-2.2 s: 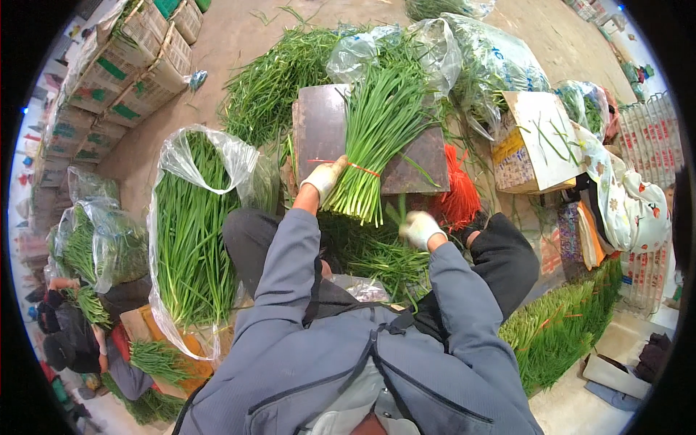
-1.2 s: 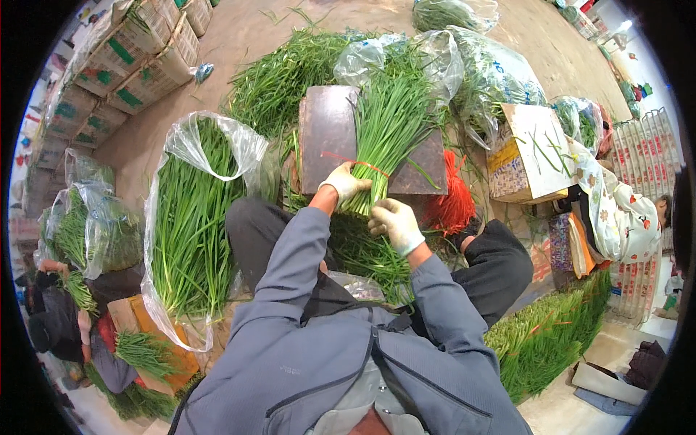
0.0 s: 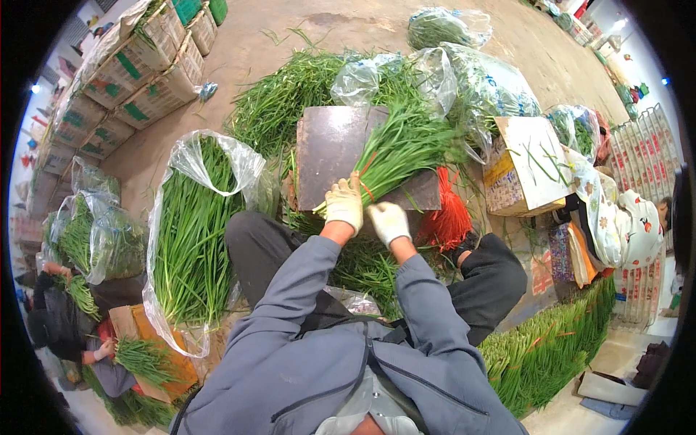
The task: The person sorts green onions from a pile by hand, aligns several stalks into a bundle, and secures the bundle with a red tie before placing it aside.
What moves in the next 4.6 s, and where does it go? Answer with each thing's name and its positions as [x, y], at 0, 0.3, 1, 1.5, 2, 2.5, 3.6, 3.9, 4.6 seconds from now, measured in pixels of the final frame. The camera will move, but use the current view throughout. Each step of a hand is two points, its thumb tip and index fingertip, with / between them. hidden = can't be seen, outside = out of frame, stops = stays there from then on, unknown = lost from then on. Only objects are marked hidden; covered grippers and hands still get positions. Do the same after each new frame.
green onion bundle with red tie: [394, 158] [398, 153] [397, 166] [407, 156] [394, 159] [569, 348] hidden hidden hidden
left hand: [359, 201]/[357, 172] [360, 200]/[361, 178] [334, 178]/[319, 178] [383, 204]/[360, 176] [369, 187]/[370, 178] [524, 286]/[540, 223] [361, 197]/[360, 147] [154, 264]/[141, 248] [185, 300]/[172, 288]
right hand: [370, 205]/[374, 211] [374, 169]/[374, 173] [391, 171]/[385, 174] [369, 177]/[373, 180] [396, 208]/[414, 197] [541, 342]/[554, 332] [457, 389]/[441, 378] [533, 308]/[534, 307] [215, 285]/[232, 283]

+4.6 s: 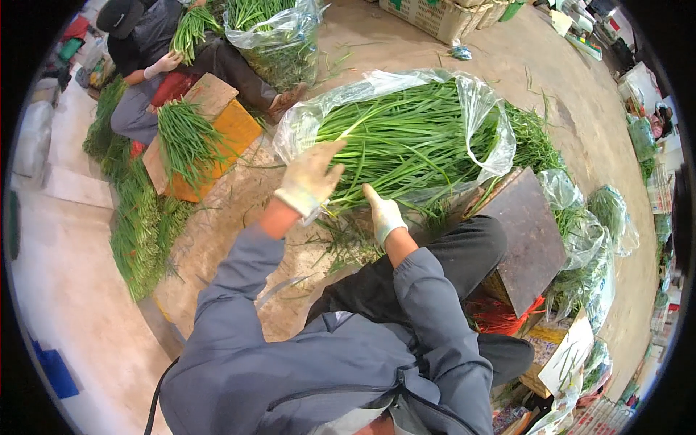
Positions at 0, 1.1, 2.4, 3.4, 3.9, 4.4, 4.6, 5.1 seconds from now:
untied bunch of green onions: hidden [404, 180] [439, 190] [492, 232] [538, 269] [514, 275] [505, 276] [517, 238]
left hand: [339, 164]/[338, 140] [320, 138]/[325, 112] [384, 181]/[368, 143] [377, 147]/[394, 156] [471, 213]/[476, 205] [503, 259]/[502, 270] [516, 253]/[520, 264] [531, 226]/[537, 226]
right hand: [367, 185]/[366, 196] [379, 183]/[371, 180] [435, 201]/[423, 199] [484, 269]/[467, 257] [510, 305]/[503, 293] [494, 306]/[490, 290] [477, 313]/[473, 295] [528, 288]/[527, 280]

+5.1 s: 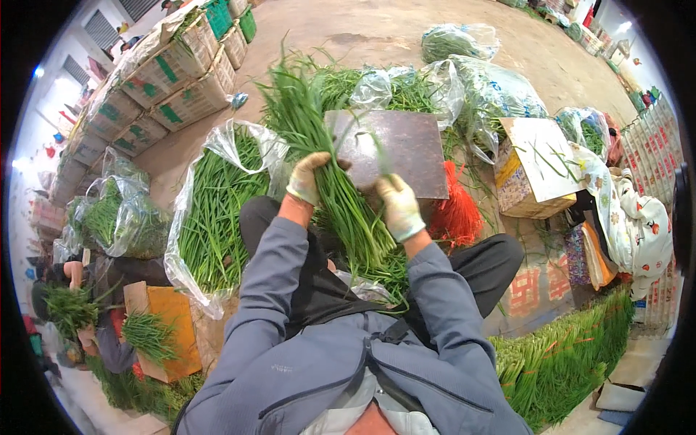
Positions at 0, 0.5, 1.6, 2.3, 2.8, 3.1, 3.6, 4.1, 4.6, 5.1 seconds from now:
untied bunch of green onions: [326, 174] [272, 138] [265, 149] [271, 154] [273, 153] [271, 154] [265, 149] [260, 153] [253, 166] [283, 157]
few stray green onion leaves: [377, 152] [409, 174] [384, 180] [358, 163] [344, 189] [382, 179] [458, 28] hidden hidden hidden
left hand: [319, 156]/[332, 146] [251, 119]/[256, 119] [222, 139]/[230, 132] [227, 141]/[234, 135] [231, 141]/[239, 133] [227, 143]/[236, 137] [222, 144]/[230, 138] [220, 146]/[227, 140] [211, 148]/[220, 133] [257, 130]/[270, 116]
right hand: [379, 186]/[376, 182] [394, 193]/[391, 193] [371, 184]/[371, 176] [350, 152]/[349, 150] [328, 166]/[324, 167] [387, 161]/[380, 166] [454, 56]/[471, 45] [296, 199]/[292, 202] [431, 147]/[436, 160] [321, 140]/[319, 130]

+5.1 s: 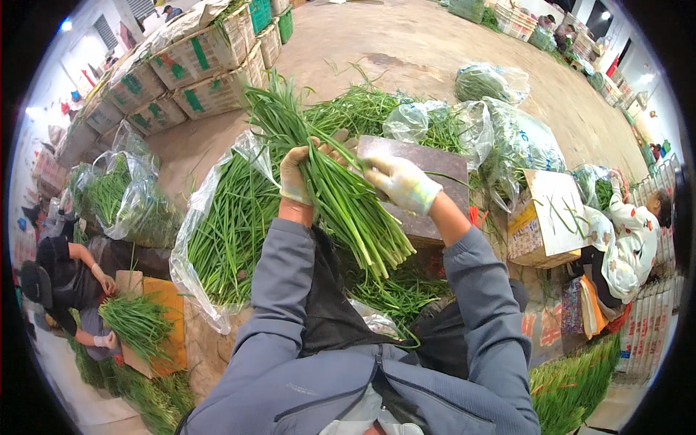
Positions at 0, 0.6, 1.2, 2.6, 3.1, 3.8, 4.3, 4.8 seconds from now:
untied bunch of green onions: [328, 183] [318, 179] [307, 179] [278, 166] [294, 160] [307, 166] stops
left hand: [305, 147]/[322, 136] [293, 149]/[309, 142] [269, 147]/[282, 142] [258, 147]/[265, 143] [294, 146]/[297, 146] [262, 153]/[272, 146] stops
right hand: [372, 173]/[368, 160] [376, 202]/[373, 190] [393, 223]/[395, 205] [401, 297]/[399, 283] [367, 166]/[364, 162] [382, 189]/[388, 179] [419, 202]/[418, 194] [391, 194]/[388, 189]

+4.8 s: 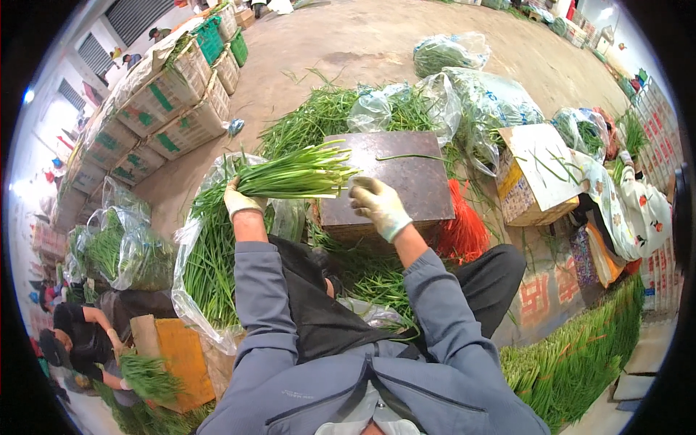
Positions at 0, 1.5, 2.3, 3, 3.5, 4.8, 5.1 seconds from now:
untied bunch of green onions: [277, 177] [278, 186] [280, 186] [279, 190] [281, 186] [271, 194] [273, 195]
left hand: [237, 176]/[246, 166] [233, 174]/[240, 169] [238, 168]/[245, 161] [240, 168]/[248, 161] [251, 163]/[257, 158] [238, 170]/[248, 139] [240, 170]/[249, 143]
right hand: [359, 187]/[357, 184] [368, 199]/[359, 195] [350, 215]/[351, 204] [360, 220]/[363, 216] [349, 220]/[360, 215] [354, 231]/[342, 217] [348, 230]/[336, 221]

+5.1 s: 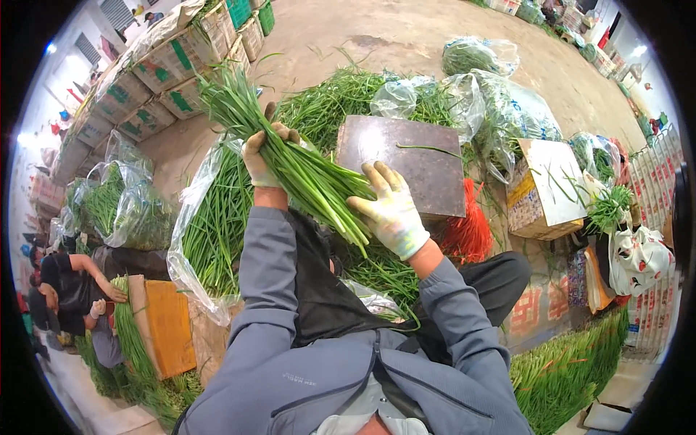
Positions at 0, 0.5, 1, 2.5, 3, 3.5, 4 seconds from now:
untied bunch of green onions: [291, 163] [289, 171] [279, 160] [354, 169] [355, 163] [474, 168] [355, 178]
left hand: [261, 133]/[274, 107] [252, 139]/[262, 114] [235, 136]/[246, 128] [333, 147]/[358, 137] [339, 143]/[353, 135] [464, 185]/[425, 143] [400, 241]/[397, 220]
right hand: [366, 210]/[355, 199] [388, 254]/[386, 248] [421, 282]/[421, 278] [424, 205]/[423, 202] [416, 213]/[427, 179] [442, 192]/[441, 186] [364, 196]/[364, 194]

